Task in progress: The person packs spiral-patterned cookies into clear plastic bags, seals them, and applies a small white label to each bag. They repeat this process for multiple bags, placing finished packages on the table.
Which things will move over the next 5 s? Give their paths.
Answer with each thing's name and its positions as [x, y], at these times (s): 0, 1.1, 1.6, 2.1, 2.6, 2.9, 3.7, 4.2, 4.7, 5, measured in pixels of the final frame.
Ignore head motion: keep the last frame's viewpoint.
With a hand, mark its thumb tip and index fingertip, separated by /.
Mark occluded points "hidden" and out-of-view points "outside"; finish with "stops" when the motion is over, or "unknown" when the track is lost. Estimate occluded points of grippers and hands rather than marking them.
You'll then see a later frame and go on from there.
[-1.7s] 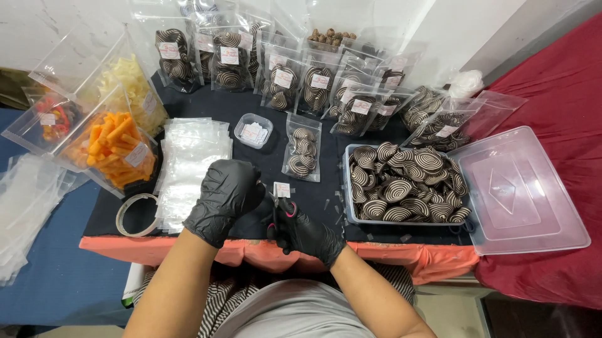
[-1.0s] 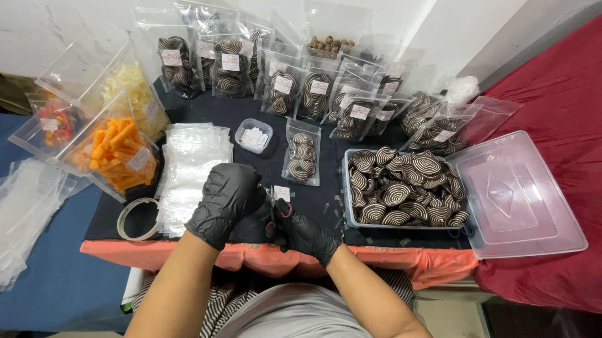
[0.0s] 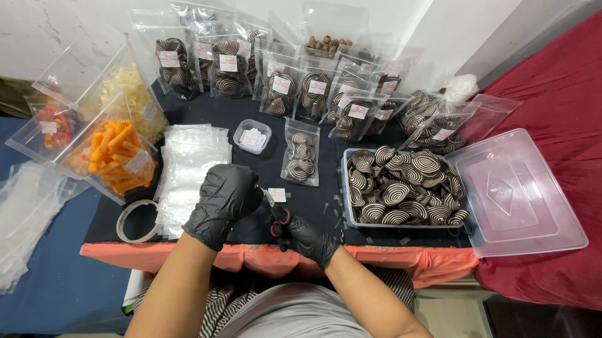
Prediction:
tan roll of clear tape: hidden hidden [217, 175] [206, 188] stops
pink-handled scissors: [277, 213] [273, 217] [272, 220] [271, 221] [267, 232] [272, 243] [288, 226] [305, 227] stops
small white label: [277, 194] [273, 197] [272, 199] [271, 199] [267, 207] [267, 213] [274, 192] [277, 210] [316, 217] [340, 223]
left hand: [259, 189]/[248, 188] [249, 189]/[238, 188] [232, 187]/[227, 188] [218, 210]/[214, 194] [264, 189]/[244, 175] [268, 202]/[257, 191] [265, 192]/[260, 180] [265, 209]/[264, 196] [296, 190]/[281, 178] [309, 155]/[285, 148]
right hand: [276, 208]/[273, 226] [273, 210]/[268, 229] [272, 211]/[270, 234] [269, 214]/[270, 237] [259, 238]/[259, 241] [260, 253]/[263, 254] [287, 244]/[302, 215] [299, 219]/[303, 208] [319, 215]/[328, 195] [344, 219]/[353, 202]

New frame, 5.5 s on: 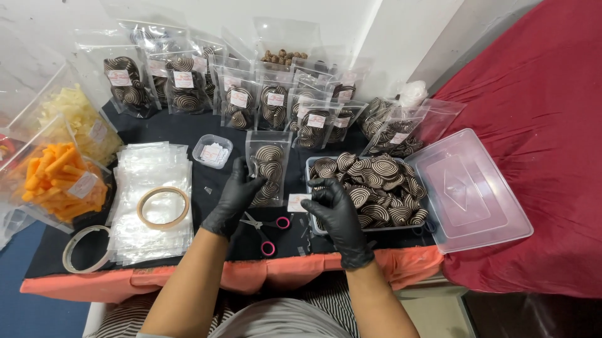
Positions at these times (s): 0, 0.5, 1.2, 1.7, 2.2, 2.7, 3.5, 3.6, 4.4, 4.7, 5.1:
small white label: [299, 203] [278, 183] [280, 179] [274, 178] [274, 183] [280, 188] [281, 187] [279, 188] [266, 204] [278, 137] [276, 115]
clear bag of spiral cookies: [268, 169] [277, 188] [278, 187] [275, 186] [274, 190] [279, 196] [281, 195] [278, 196] [261, 207] [273, 141] [274, 115]
left hand: [269, 176]/[257, 160] [271, 197]/[266, 171] [284, 183]/[276, 173] [278, 182]/[273, 170] [277, 181]/[272, 172] [282, 190]/[276, 180] [267, 187]/[271, 180] [265, 188]/[270, 182] [252, 199]/[249, 189] [247, 191]/[240, 176] [247, 193]/[239, 177]
right hand: [299, 200]/[308, 183] [279, 180]/[299, 168] [281, 177]/[305, 166] [274, 180]/[301, 161] [301, 176]/[308, 163] [291, 172]/[303, 160] [289, 181]/[303, 163] [289, 181]/[302, 163] [271, 188]/[271, 175] [283, 113]/[277, 105] [279, 95]/[278, 94]

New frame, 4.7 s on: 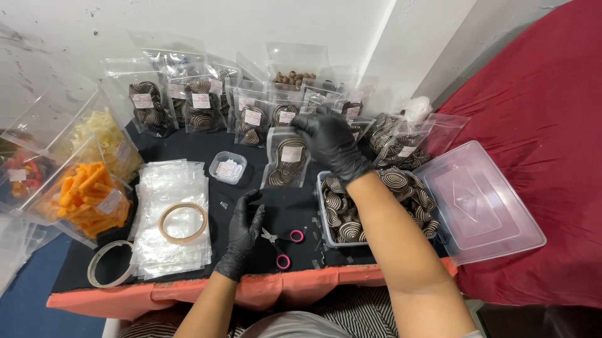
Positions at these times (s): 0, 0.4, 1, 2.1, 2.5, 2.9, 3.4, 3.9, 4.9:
small white label: [292, 154] [288, 134] [287, 128] stops
clear bag of spiral cookies: [287, 158] [286, 134] stops
left hand: [263, 207]/[256, 193] [262, 209]/[254, 193] [264, 210]/[256, 194] [263, 211]/[255, 194] [264, 211]/[255, 194] [266, 212]/[252, 194] [257, 216]/[250, 205] [200, 242]/[194, 228] [183, 241]/[184, 237]
right hand: [297, 132]/[292, 125] [291, 115]/[290, 114] [292, 108]/[286, 101] [295, 108]/[290, 99] [289, 108]/[287, 94] [221, 174]/[218, 170] [197, 184]/[194, 169] [195, 180]/[196, 178] [214, 185]/[207, 176]

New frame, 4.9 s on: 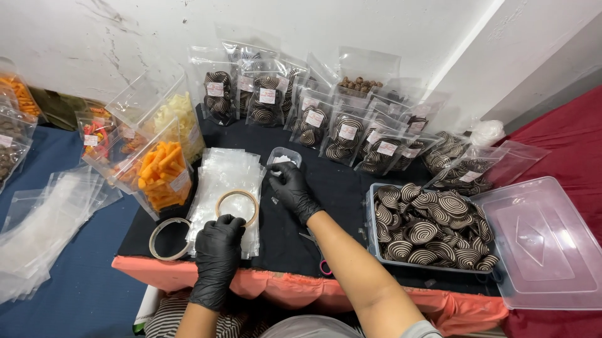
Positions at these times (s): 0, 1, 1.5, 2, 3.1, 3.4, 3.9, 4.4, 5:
empty clear zip bag: [235, 169] [264, 152] [305, 162] [312, 209] [336, 230] [340, 222] [335, 210] [329, 221] [347, 208]
left hand: [239, 229]/[241, 225] [235, 232]/[240, 225] [243, 227]/[233, 205] [349, 230]/[335, 169] [366, 258]/[380, 203] [367, 252]/[377, 191] [361, 235]/[370, 177] [358, 251]/[369, 191] [368, 243]/[370, 189]
right hand: [270, 178]/[265, 169] [281, 151]/[284, 151] [347, 163]/[350, 164] [353, 213]/[358, 207] [377, 224]/[374, 227] [383, 216]/[374, 219] [378, 196]/[372, 195] [377, 214]/[371, 209] [381, 215]/[380, 207]

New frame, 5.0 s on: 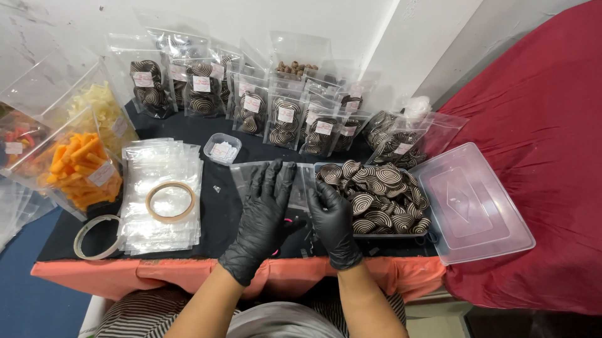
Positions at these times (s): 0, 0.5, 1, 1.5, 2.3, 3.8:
empty clear zip bag: [273, 186] [283, 195] [275, 190] [264, 186] [264, 184] [290, 178]
left hand: [301, 220]/[293, 165] [281, 198]/[280, 191] [270, 199]/[270, 200] [279, 204]/[279, 206] [285, 201]/[283, 206] [292, 200]/[273, 195]
right hand: [308, 190]/[307, 183] [284, 202]/[285, 190] [267, 212]/[279, 192] [279, 210]/[280, 185] [290, 212]/[283, 185] [306, 203]/[298, 177]

